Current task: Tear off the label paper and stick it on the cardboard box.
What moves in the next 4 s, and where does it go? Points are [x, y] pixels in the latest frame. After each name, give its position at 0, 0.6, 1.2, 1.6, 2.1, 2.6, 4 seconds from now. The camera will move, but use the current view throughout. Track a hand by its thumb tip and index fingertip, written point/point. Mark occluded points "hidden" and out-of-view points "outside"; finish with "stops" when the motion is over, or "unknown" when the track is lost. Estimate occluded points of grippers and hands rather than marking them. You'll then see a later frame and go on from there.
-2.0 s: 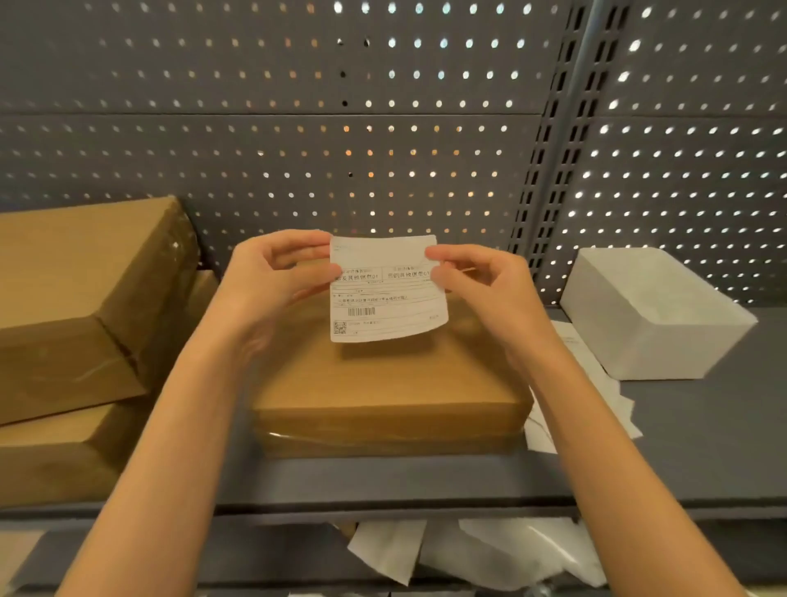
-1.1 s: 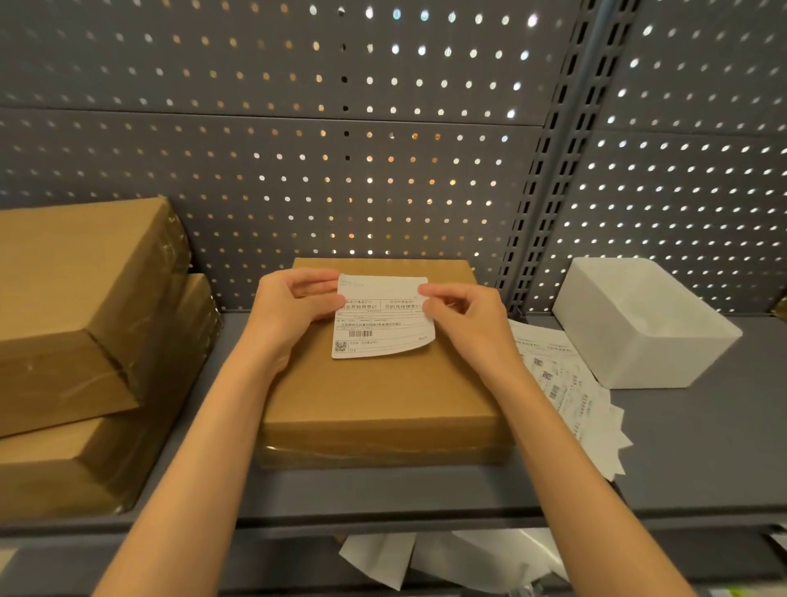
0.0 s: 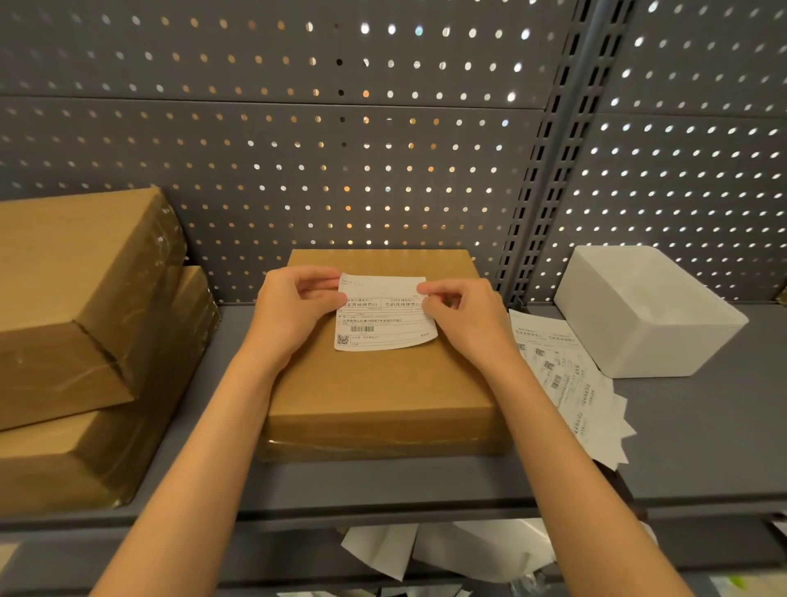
white printed shipping label: [385, 313] [386, 313] [385, 312] [386, 314] [382, 302] [383, 315] [385, 329]
left hand: [346, 296]/[344, 271] [346, 300]/[349, 274] [350, 299]/[345, 274] [348, 295]/[321, 262] [378, 307]/[385, 273] [345, 300]/[342, 272] [338, 371]/[335, 322]
right hand: [430, 294]/[418, 282] [435, 294]/[418, 283] [428, 296]/[419, 284] [426, 293]/[417, 287] [381, 301]/[378, 282] [421, 298]/[427, 276] [438, 366]/[435, 326]

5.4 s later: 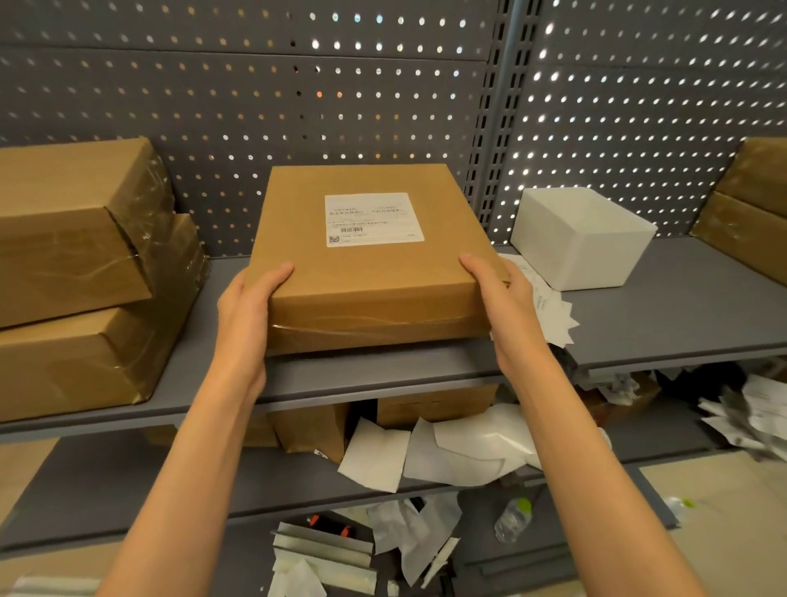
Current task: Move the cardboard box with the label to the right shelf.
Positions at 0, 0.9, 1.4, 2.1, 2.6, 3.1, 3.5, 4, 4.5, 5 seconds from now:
white printed shipping label: [373, 219] [608, 163] outside outside outside outside outside outside outside outside
brown cardboard box: [375, 256] [582, 197] outside outside outside outside outside outside outside outside
left hand: [284, 260]/[281, 254] [488, 233]/[463, 199] outside outside outside outside outside outside outside outside
right hand: [468, 251]/[481, 246] [746, 265]/[725, 234] outside outside outside outside outside outside outside outside

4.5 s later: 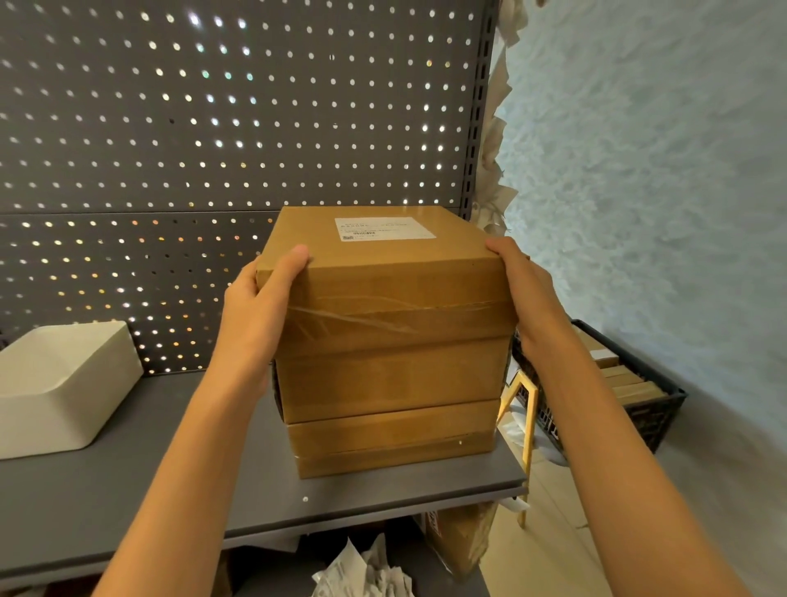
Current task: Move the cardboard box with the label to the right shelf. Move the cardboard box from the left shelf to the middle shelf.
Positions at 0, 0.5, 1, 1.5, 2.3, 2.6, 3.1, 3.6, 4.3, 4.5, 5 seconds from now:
brown cardboard box: [387, 277] [382, 246] stops
left hand: [301, 246]/[302, 250] [298, 243]/[236, 216] [277, 353]/[249, 327] [122, 580]/[83, 550] unknown
right hand: [487, 238]/[485, 252] [494, 235]/[518, 218] [476, 342]/[489, 298] [354, 477]/[353, 431] unknown

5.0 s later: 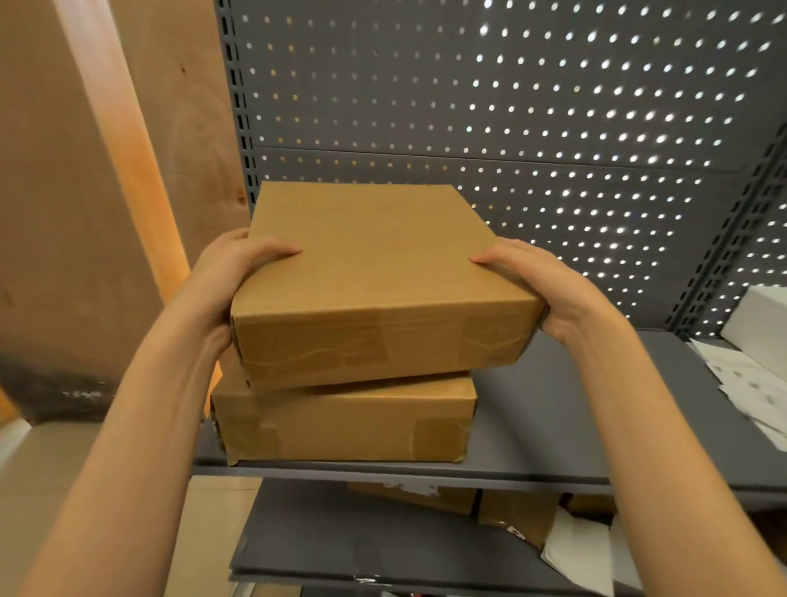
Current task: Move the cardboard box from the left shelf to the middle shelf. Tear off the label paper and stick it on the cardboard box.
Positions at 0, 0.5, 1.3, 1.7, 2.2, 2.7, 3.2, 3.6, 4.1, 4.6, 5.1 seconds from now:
brown cardboard box: [381, 281] [541, 269] [633, 367] [621, 371] [625, 368] [638, 369] stops
white printed shipping label: [750, 382] [750, 382] [750, 382] [750, 382] [750, 382] [750, 382] [750, 382] [750, 382] [771, 411] outside outside
left hand: [305, 241]/[301, 238] [483, 228]/[474, 212] [595, 338]/[555, 318] [569, 338]/[539, 326] [573, 333]/[510, 314] [641, 325]/[621, 300] outside outside outside/[757, 385] outside/[775, 358] outside
right hand: [469, 256]/[466, 251] [673, 256]/[655, 240] [740, 354]/[723, 335] [712, 352]/[698, 339] [708, 351]/[693, 338] outside outside outside outside outside outside

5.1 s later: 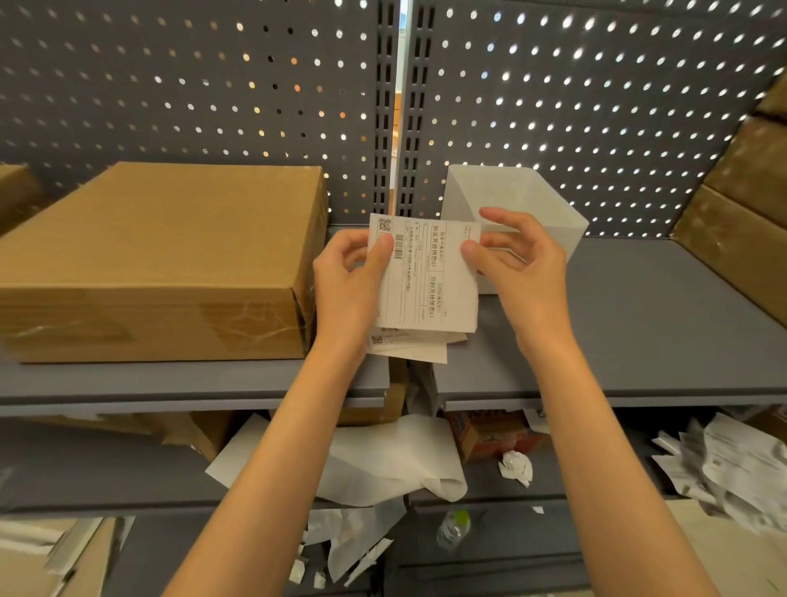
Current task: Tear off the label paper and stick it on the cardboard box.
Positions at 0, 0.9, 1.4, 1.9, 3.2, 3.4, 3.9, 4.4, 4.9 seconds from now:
white printed shipping label: [424, 275] [442, 289] [434, 288] [435, 292] [443, 292] [442, 288] [443, 292] [443, 253] [426, 214]
left hand: [386, 234]/[387, 232] [446, 214]/[448, 212] [439, 211]/[446, 206] [433, 210]/[444, 207] [427, 211]/[426, 212] [426, 210]/[426, 212] [416, 217]/[417, 215] [388, 200]/[388, 198] [365, 170]/[365, 168]
right hand: [468, 239]/[480, 211] [451, 222]/[447, 213] [442, 215]/[438, 218] [436, 214]/[432, 227] [430, 230]/[420, 216] [433, 224]/[424, 212] [425, 228]/[420, 219] [452, 236]/[466, 258] [451, 236]/[443, 226]

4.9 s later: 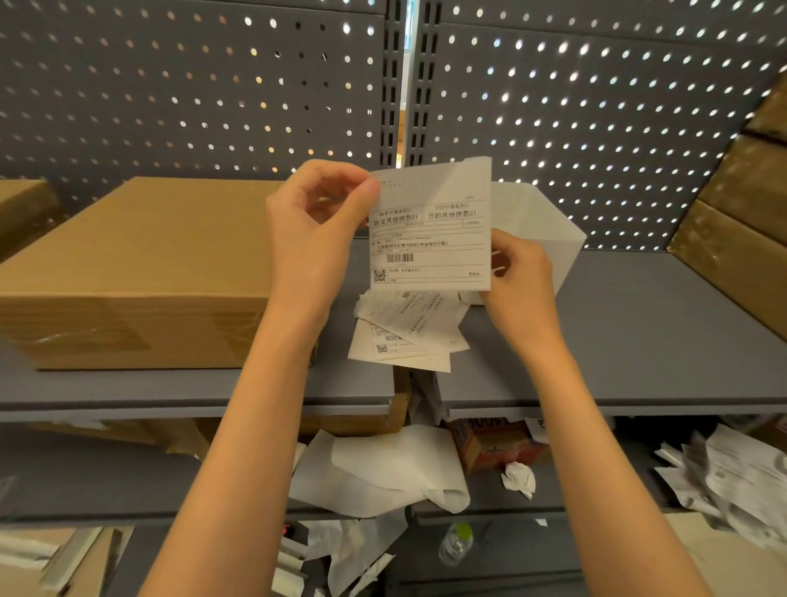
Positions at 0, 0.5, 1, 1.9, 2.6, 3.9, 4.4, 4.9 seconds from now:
white printed shipping label: [430, 228] [389, 195] [331, 168] [383, 166] [441, 167] [274, 164] [172, 169] [198, 203]
translucent label backing paper: [481, 164] [460, 198] [429, 217] [536, 183] hidden hidden hidden hidden
left hand: [373, 187]/[373, 185] [324, 155]/[326, 156] [254, 151]/[252, 150] [315, 147]/[311, 146] [385, 142]/[384, 142] [206, 139]/[194, 108] [115, 141]/[105, 109] [152, 180]/[144, 157]
right hand: [454, 249]/[447, 239] [460, 239]/[455, 241] [472, 240]/[467, 244] [578, 172]/[571, 175] [560, 196]/[544, 182] [338, 137]/[344, 128] [230, 142]/[214, 131] [245, 181]/[235, 177]

